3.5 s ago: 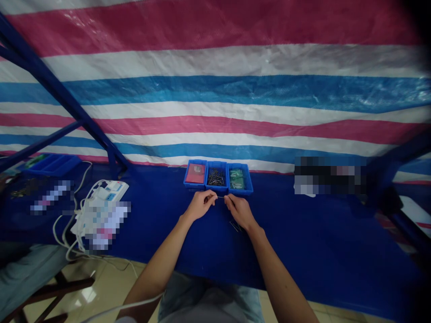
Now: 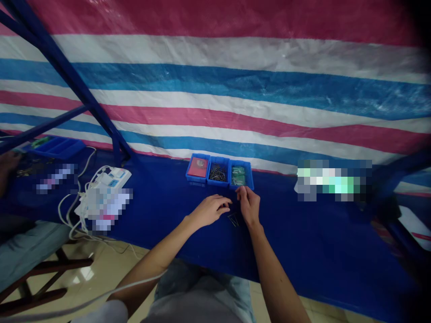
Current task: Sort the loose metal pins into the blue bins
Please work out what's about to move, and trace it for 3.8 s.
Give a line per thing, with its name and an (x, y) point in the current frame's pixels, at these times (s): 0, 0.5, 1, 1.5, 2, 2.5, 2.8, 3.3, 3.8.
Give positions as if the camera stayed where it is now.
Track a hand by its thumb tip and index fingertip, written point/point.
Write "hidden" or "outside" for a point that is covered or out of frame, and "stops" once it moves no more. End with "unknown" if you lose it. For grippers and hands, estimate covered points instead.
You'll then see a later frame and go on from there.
thin metal pin: (231, 214) (233, 209) (223, 195) (222, 196) stops
left hand: (230, 208)/(234, 205) (232, 212)/(232, 211) (222, 197)/(223, 197) (222, 197)/(222, 193) (219, 195)/(223, 190) (219, 195)/(221, 191) stops
right hand: (242, 187)/(236, 194) (241, 187)/(235, 194) (225, 194)/(224, 195) (225, 196)/(220, 197) (223, 196)/(219, 195) (223, 195)/(220, 198) (223, 195)/(224, 203) (223, 195)/(219, 196) (221, 196)/(219, 198)

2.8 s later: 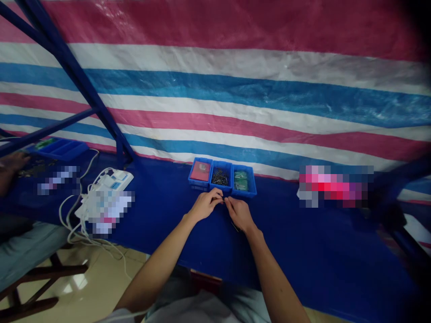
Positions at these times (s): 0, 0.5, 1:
right hand: (226, 199)/(227, 208) (226, 200)/(221, 200) (224, 201)/(222, 203)

